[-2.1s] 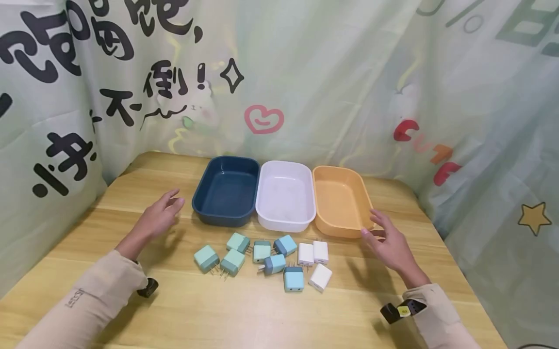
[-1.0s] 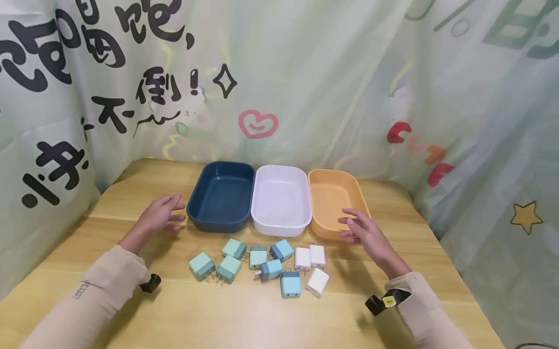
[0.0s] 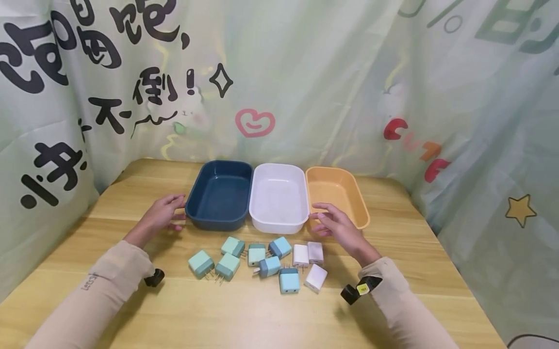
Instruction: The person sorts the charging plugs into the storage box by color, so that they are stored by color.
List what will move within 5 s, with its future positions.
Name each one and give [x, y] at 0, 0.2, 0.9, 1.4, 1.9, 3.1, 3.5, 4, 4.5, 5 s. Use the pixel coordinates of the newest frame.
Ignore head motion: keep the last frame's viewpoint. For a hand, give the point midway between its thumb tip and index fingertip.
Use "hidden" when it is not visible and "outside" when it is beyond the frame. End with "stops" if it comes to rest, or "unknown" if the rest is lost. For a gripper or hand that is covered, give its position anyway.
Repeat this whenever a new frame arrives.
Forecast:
right hand: [320, 211] [315, 211] [292, 215] [277, 218] [262, 222] [238, 234] [235, 241] [235, 246] stops

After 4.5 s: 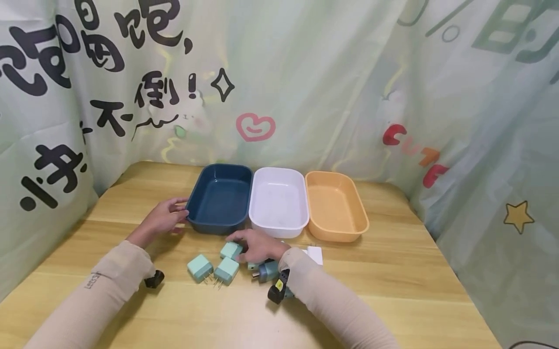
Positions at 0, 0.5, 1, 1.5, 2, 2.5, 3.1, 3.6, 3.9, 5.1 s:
mint green charging plug: [231, 251] [232, 250] [233, 249] [233, 247] [231, 244] [230, 240] [229, 229] [228, 220] [227, 215] [221, 202]
right hand: [235, 250] [235, 253] [238, 253] [236, 252] [234, 248] [233, 244] [232, 233] [231, 223] [229, 218] [225, 204]

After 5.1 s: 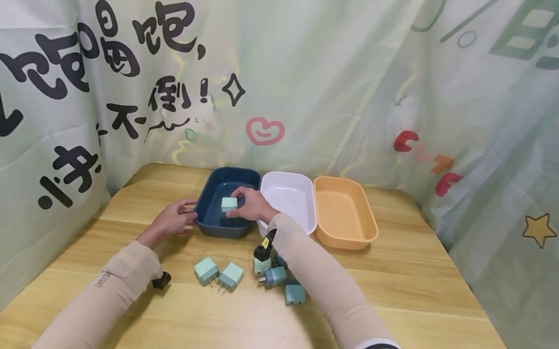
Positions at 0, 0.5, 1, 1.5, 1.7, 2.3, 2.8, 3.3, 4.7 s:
mint green charging plug: [229, 205] [229, 202] [228, 200] [227, 200] [227, 201] [213, 210] stops
right hand: [233, 207] [233, 204] [232, 201] [232, 201] [232, 201] [233, 200] [234, 204] [233, 215] [232, 257]

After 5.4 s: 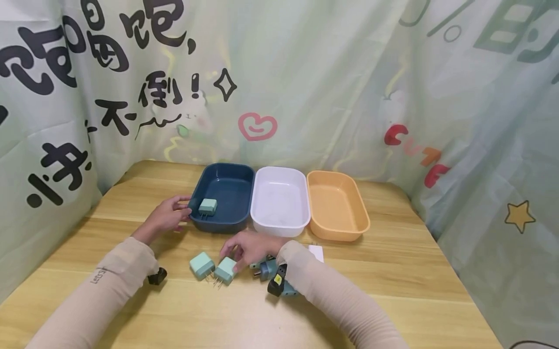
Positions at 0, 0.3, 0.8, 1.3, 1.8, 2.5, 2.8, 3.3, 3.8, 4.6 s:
mint green charging plug: [226, 269] [226, 270] [226, 267] [226, 264] [227, 258] [226, 244] [225, 239] [224, 233] [223, 221] [225, 209]
right hand: [229, 269] [230, 273] [230, 272] [229, 269] [231, 262] [229, 248] [228, 243] [227, 236] [227, 223] [228, 210]

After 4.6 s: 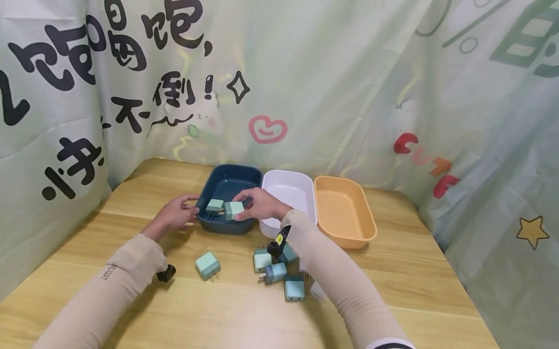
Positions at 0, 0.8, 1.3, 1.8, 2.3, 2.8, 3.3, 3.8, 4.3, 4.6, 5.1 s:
right hand: [237, 211] [235, 206] [235, 208] [238, 204] [238, 206] [234, 214] [223, 238] [220, 257] [214, 267] [212, 268] [217, 268]

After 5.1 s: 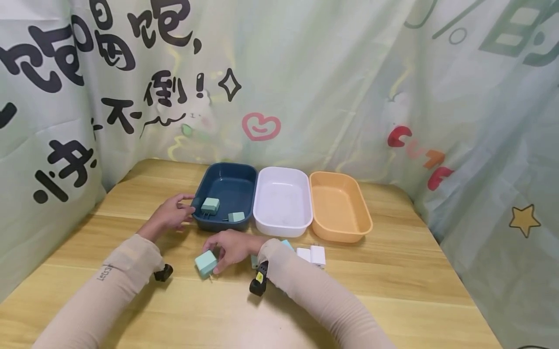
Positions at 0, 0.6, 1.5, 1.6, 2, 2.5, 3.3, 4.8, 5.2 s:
mint green charging plug: [206, 263] [207, 253] [207, 241] [206, 241] [208, 235] [209, 226] [215, 211] [225, 195] [227, 194]
right hand: [213, 266] [213, 255] [212, 244] [211, 243] [212, 238] [214, 227] [219, 213] [230, 197] [232, 196]

